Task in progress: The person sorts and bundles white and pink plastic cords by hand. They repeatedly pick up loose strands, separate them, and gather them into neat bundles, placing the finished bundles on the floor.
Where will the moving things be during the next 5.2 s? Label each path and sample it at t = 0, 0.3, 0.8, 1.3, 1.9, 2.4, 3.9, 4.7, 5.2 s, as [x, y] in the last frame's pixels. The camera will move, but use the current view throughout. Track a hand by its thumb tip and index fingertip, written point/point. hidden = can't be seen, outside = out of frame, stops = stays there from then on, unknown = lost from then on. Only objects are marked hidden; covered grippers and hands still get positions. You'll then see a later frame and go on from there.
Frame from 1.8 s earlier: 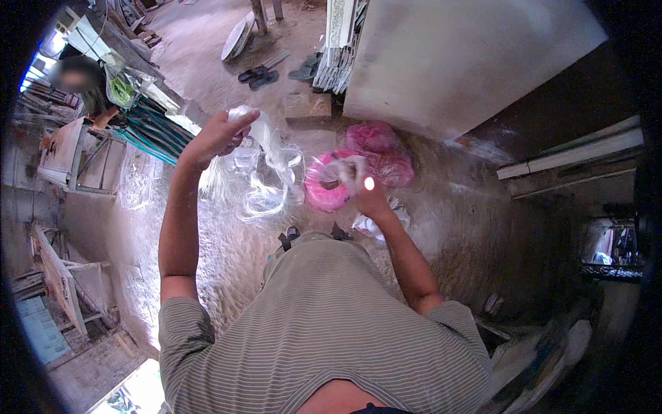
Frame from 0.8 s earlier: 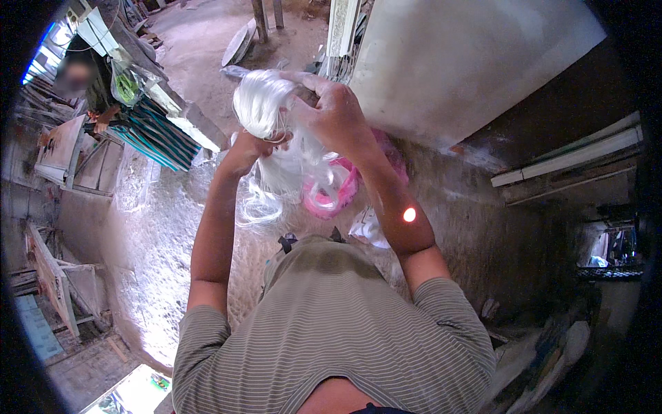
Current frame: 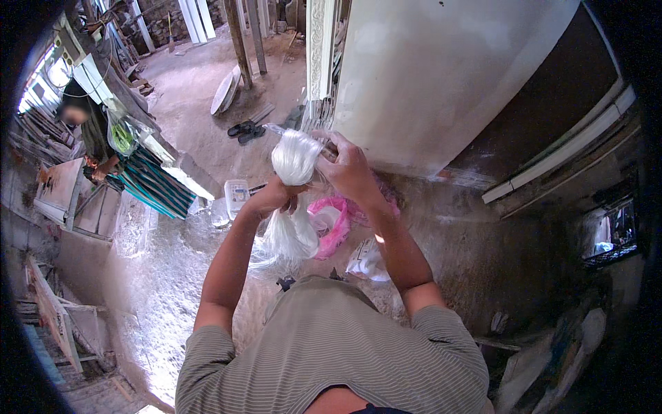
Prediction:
long white fiber bundle: [295, 171] [297, 164] [293, 164] [292, 165] [291, 167] [290, 177] [307, 195] [281, 182] [347, 213]
metal scraper knife: [323, 148] [327, 143] [323, 142] [322, 144] [323, 147] [326, 160] [341, 184] [382, 187] [413, 194]
left hand: [310, 187]/[308, 186] [313, 186]/[313, 183] [303, 177]/[305, 178] [303, 180]/[302, 177] [301, 180]/[300, 181] [297, 179]/[290, 194] [306, 203]/[295, 200] [291, 197]/[277, 185] [343, 232]/[332, 212]
right hand: [316, 154]/[318, 135] [320, 148]/[320, 132] [316, 149]/[318, 134] [315, 150]/[316, 135] [315, 154]/[320, 135] [323, 164]/[331, 150] [340, 192]/[349, 187] [394, 202]/[396, 195] [415, 204]/[417, 206]

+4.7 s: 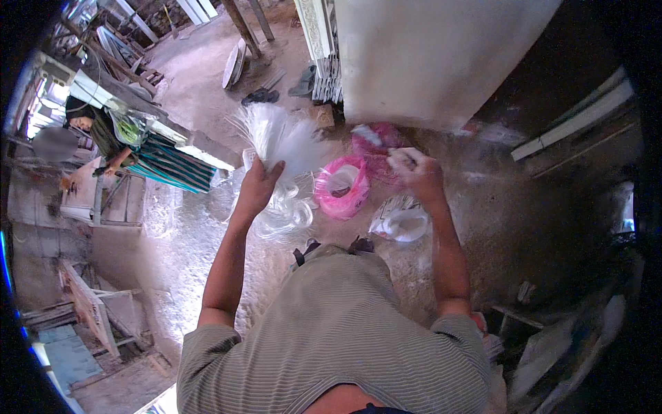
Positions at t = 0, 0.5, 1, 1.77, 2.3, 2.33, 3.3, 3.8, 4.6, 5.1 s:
long white fiber bundle: [271, 150] [343, 176] [397, 190] [486, 276] [495, 282] [494, 284] [333, 300] [254, 232] [253, 137] [256, 109]
metal scraper knife: [381, 145] [420, 151] [409, 241] hidden hidden hidden [391, 276] [359, 199] [311, 89] [267, 85]
short white fiber bundle: hidden hidden hidden [516, 339] [539, 364] [539, 364] [539, 364] hidden hidden hidden
left hand: [281, 164]/[269, 153] [339, 197]/[327, 176] [400, 217]/[396, 199] [487, 279]/[480, 281] [495, 295]/[492, 276] [498, 291]/[495, 277] [340, 361]/[354, 361] [180, 262]/[195, 264] [224, 164]/[240, 171] [255, 120]/[249, 94]
right hand: [395, 161]/[399, 153] [422, 163]/[426, 165] [388, 263]/[406, 230] [527, 347]/[536, 346] [549, 370]/[551, 373] [551, 377]/[554, 379] [375, 296]/[388, 282] [341, 225]/[352, 208] [300, 115]/[309, 97] [258, 109]/[265, 84]

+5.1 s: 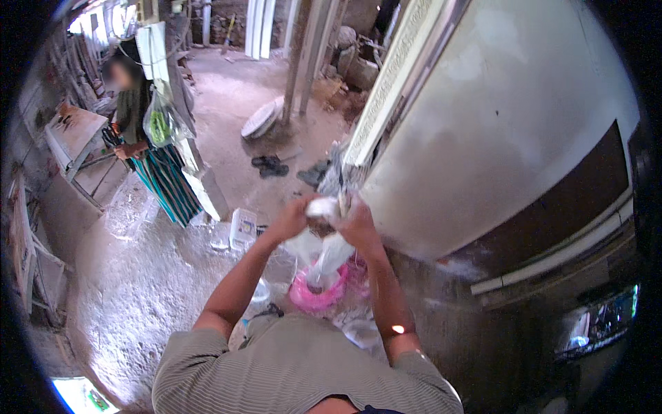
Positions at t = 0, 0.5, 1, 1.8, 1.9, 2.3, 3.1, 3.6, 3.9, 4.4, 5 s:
long white fiber bundle: [323, 212] [326, 188] [320, 179] [281, 178] [277, 172] [289, 165] [283, 167] [249, 211] [244, 205] [230, 197] [300, 182]
metal scraper knife: [343, 197] [362, 193] [365, 175] [317, 154] [314, 158] [333, 149] [320, 143] [337, 235] [298, 264] [314, 248] [342, 220]
left hand: [317, 221]/[320, 194] [311, 193]/[318, 181] [311, 200]/[311, 183] [302, 206]/[299, 186] [300, 202]/[296, 182] [299, 202]/[295, 180] [299, 187]/[298, 179] [229, 160]/[235, 178] [221, 148]/[226, 169] [197, 142]/[204, 163] [302, 197]/[296, 198]
right hand: [327, 214]/[340, 194] [336, 204]/[352, 200] [338, 185]/[351, 176] [289, 178]/[304, 160] [286, 179]/[302, 163] [305, 163]/[317, 154] [289, 167]/[310, 147] [327, 239]/[332, 236] [293, 272]/[300, 270] [325, 295]/[327, 293] [352, 236]/[360, 229]

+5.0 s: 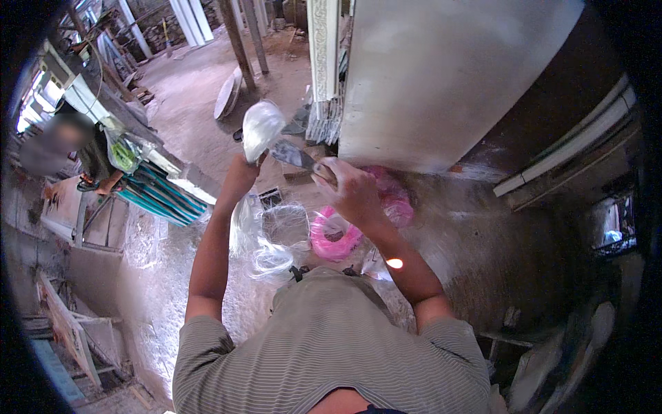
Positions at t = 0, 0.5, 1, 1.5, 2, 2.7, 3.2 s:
long white fiber bundle: [257, 140] [300, 169] [298, 185] [265, 166] [258, 176] [258, 184] [237, 187]
metal scraper knife: [305, 162] [334, 161] [389, 168] [365, 173] [307, 186] [295, 172] [384, 156]
left hand: [264, 154]/[261, 157] [294, 187]/[293, 182] [289, 198]/[288, 192] [253, 174]/[254, 183] [249, 181]/[257, 197] [252, 189]/[257, 202] [229, 185]/[241, 202]
right hand: [322, 175]/[329, 164] [336, 168]/[344, 161] [383, 170]/[391, 170] [368, 186]/[375, 177] [313, 196]/[318, 182] [297, 186]/[305, 172] [380, 168]/[383, 170]

